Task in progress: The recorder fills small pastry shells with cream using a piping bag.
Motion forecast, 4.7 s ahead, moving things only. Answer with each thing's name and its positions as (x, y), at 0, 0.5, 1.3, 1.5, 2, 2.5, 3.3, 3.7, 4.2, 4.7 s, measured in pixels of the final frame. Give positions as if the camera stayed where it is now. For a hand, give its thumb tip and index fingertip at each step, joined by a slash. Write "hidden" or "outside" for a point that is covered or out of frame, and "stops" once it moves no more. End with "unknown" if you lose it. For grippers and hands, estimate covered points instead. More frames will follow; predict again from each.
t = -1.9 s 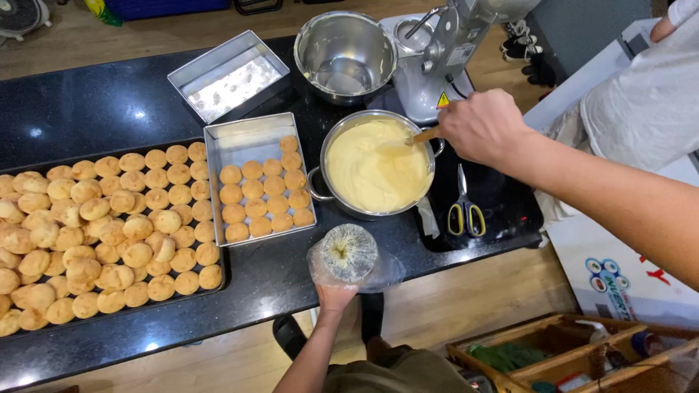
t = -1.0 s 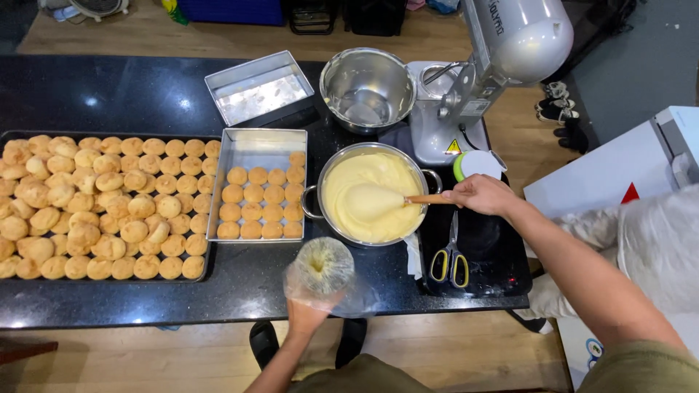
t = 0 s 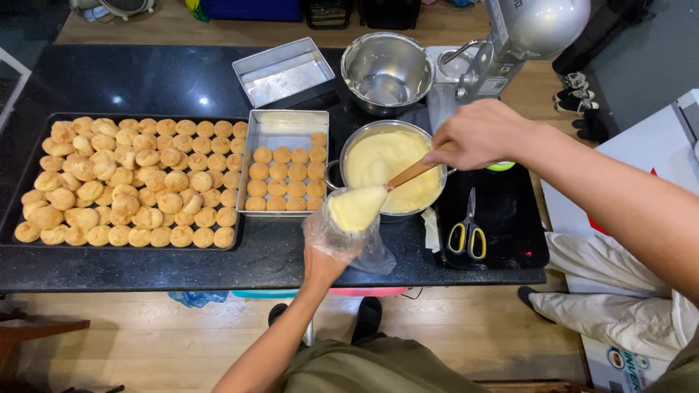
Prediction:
wooden-handled spatula: (393, 183) (361, 226) (428, 150) (434, 172) (421, 180) (424, 161) (390, 188) (411, 154) (419, 175) (422, 178)
clear plastic piping bag: (352, 227) (354, 244) (354, 241) (371, 242) (372, 237) (348, 219) (335, 227) (364, 233) (369, 227) (350, 228)
tall clear glass: (348, 226) (350, 252) (352, 247) (370, 247) (371, 242) (346, 225) (334, 233) (362, 240) (367, 233) (351, 236)
left hand: (366, 235)/(343, 202) (378, 262)/(351, 220) (364, 267)/(340, 225) (381, 273)/(352, 208) (384, 265)/(366, 221) (357, 248)/(332, 209) (358, 255)/(329, 225) (377, 263)/(343, 214) (384, 261)/(359, 218) (369, 257)/(343, 223)
right hand: (429, 165)/(442, 155) (390, 216)/(401, 218) (460, 145)/(492, 148) (447, 164)/(465, 158) (453, 178)/(470, 189) (474, 158)/(475, 167) (450, 173)/(440, 147) (423, 149)/(443, 140) (436, 167)/(457, 176) (454, 173)/(469, 185)

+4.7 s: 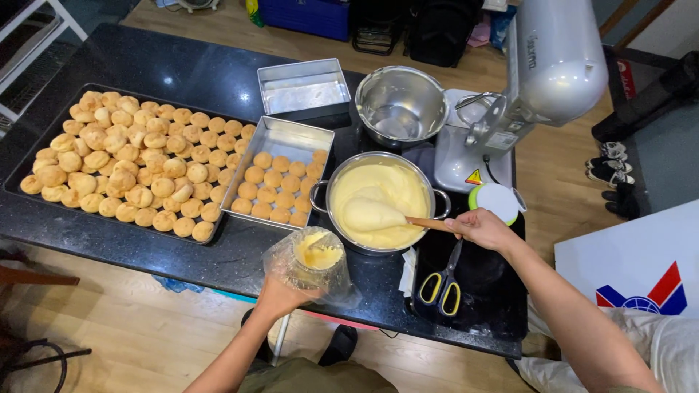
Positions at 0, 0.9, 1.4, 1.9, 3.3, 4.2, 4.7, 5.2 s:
wooden-handled spatula: (413, 221) (328, 269) (328, 250) (411, 233) (312, 303) (406, 220) (409, 211) (416, 218)
clear plastic piping bag: (317, 254) (336, 262) (317, 258) (362, 266) (328, 264) (326, 274) stops
tall clear glass: (316, 262) (322, 281) (302, 274) (352, 280) (319, 287) (319, 280) stops
left hand: (326, 289)/(313, 247) (337, 300)/(317, 249) (326, 299)/(311, 260) (363, 308)/(347, 250) (342, 312)/(321, 263) (327, 306)/(308, 256) (270, 291)/(281, 277) (267, 259)/(290, 267)
right hand: (445, 224)/(460, 240) (361, 243)/(391, 229) (428, 205)/(453, 186) (432, 223)/(453, 224) (379, 264)/(388, 258) (434, 211)/(453, 212) (437, 203)/(437, 201) (432, 211)/(437, 222)

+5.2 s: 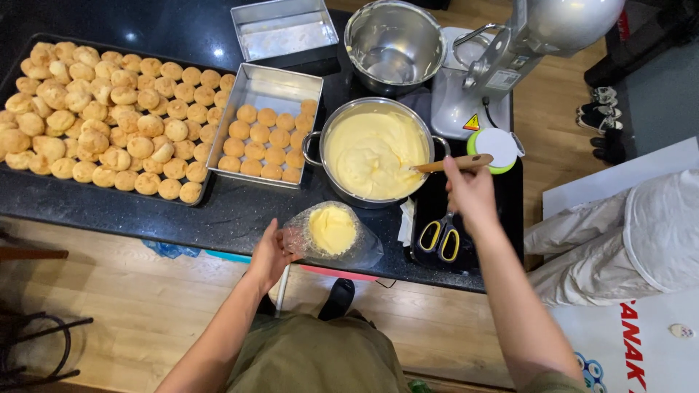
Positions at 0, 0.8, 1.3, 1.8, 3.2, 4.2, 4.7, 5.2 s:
clear plastic piping bag: (332, 230) (337, 238) (307, 85) (336, 79) (422, 151) (437, 186) (450, 202) (449, 215)
left hand: (275, 220)/(299, 228) (294, 212)/(301, 222) outside (381, 60)/(351, 12) (394, 177)/(408, 117) (407, 200)/(437, 178) (234, 126)/(228, 118) (224, 129)/(218, 117)
right hand: (448, 161)/(452, 173) (403, 230)/(388, 223) outside (342, 107)/(370, 27) (475, 132)/(442, 111) (478, 165)/(446, 154) (501, 202)/(476, 213) (491, 209)/(475, 223)

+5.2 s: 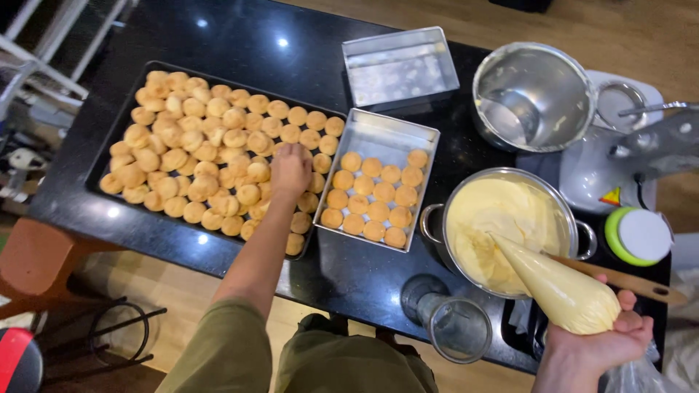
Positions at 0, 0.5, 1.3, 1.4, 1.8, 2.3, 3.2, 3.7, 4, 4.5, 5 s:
clear plastic piping bag: (562, 289) (561, 293) (560, 299) (557, 295) (547, 282) (549, 287) (538, 289) stops
small round golden pastry shell: (329, 144) (329, 144) (330, 142) (331, 131) (479, 216) (510, 237) (492, 247) (489, 246) (486, 245) (483, 246) (468, 245)
left hand: (309, 161)/(303, 148) (314, 154)/(309, 143) (332, 145)/(329, 139) (329, 132)/(323, 128) (457, 211)/(464, 196) (485, 234)/(491, 213) (479, 252)/(481, 223) (479, 251)/(480, 224) (477, 251)/(479, 225) (475, 257)/(476, 225) (461, 240)/(466, 224)
right hand: (642, 320)/(617, 332) (619, 328)/(612, 337) (628, 331)/(610, 347) (623, 330)/(607, 346) (614, 307)/(607, 325) (635, 312)/(613, 334) (629, 300)/(606, 323) (627, 301)/(605, 320) (625, 294)/(603, 315) (621, 299)/(601, 315) (609, 304)/(597, 322)

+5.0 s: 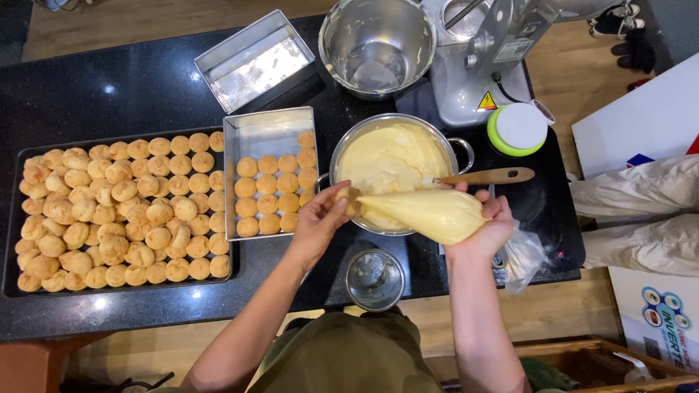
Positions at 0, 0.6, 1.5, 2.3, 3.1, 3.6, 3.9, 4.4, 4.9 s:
clear plastic piping bag: (433, 213) (457, 219) (466, 224) (486, 241) (479, 226) (475, 217) (434, 195) (444, 209) (448, 215)
small round golden pastry shell: (347, 202) (333, 205) (359, 214) (281, 145) (287, 141) stops
small round golden pastry shell: (217, 141) (217, 141) (217, 141) (217, 141) (220, 136) (201, 125) (308, 153) (342, 175) (355, 191)
left hand: (344, 200)/(350, 183) (330, 198)/(334, 190) (362, 230)/(370, 200) (288, 142)/(282, 135) (227, 140)/(219, 130) (210, 128)/(205, 127) (305, 156)/(308, 138) (344, 190)/(347, 160) (358, 202)/(358, 175)
right hand: (499, 199)/(489, 221) (521, 211)/(514, 235) (535, 219)/(525, 242) (556, 242)/(544, 260) unknown

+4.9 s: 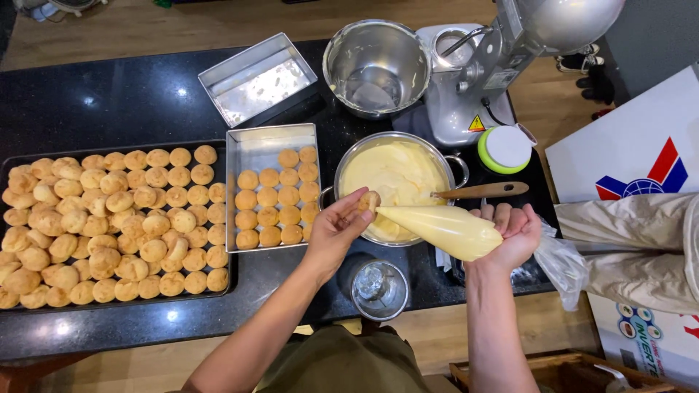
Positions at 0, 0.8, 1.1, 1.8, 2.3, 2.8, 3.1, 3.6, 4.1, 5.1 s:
clear plastic piping bag: (450, 229) (442, 229) (442, 228) (441, 228) (442, 228) (446, 225) (443, 225) (441, 231) (456, 232) (488, 250)
small round golden pastry shell: (369, 203) (370, 207) (367, 206) (367, 207) (367, 205) (368, 208) (368, 211) (368, 212) (366, 210) (275, 164)
left hand: (368, 215)/(367, 190) (366, 217)/(368, 194) (364, 216)/(365, 195) (363, 217)/(366, 196) (365, 219)/(365, 196) (364, 220)/(365, 200) (363, 220)/(364, 207) (363, 220)/(365, 207) (357, 212)/(361, 203) (279, 160)/(279, 163)
right hand: (528, 207)/(511, 236) (521, 199)/(505, 234) (520, 197)/(505, 231) (515, 195)/(502, 229) (517, 197)/(503, 231) (519, 200)/(504, 226) (516, 206)/(500, 227) (518, 200)/(501, 232) (524, 221)/(516, 239) (563, 245)/(554, 265)

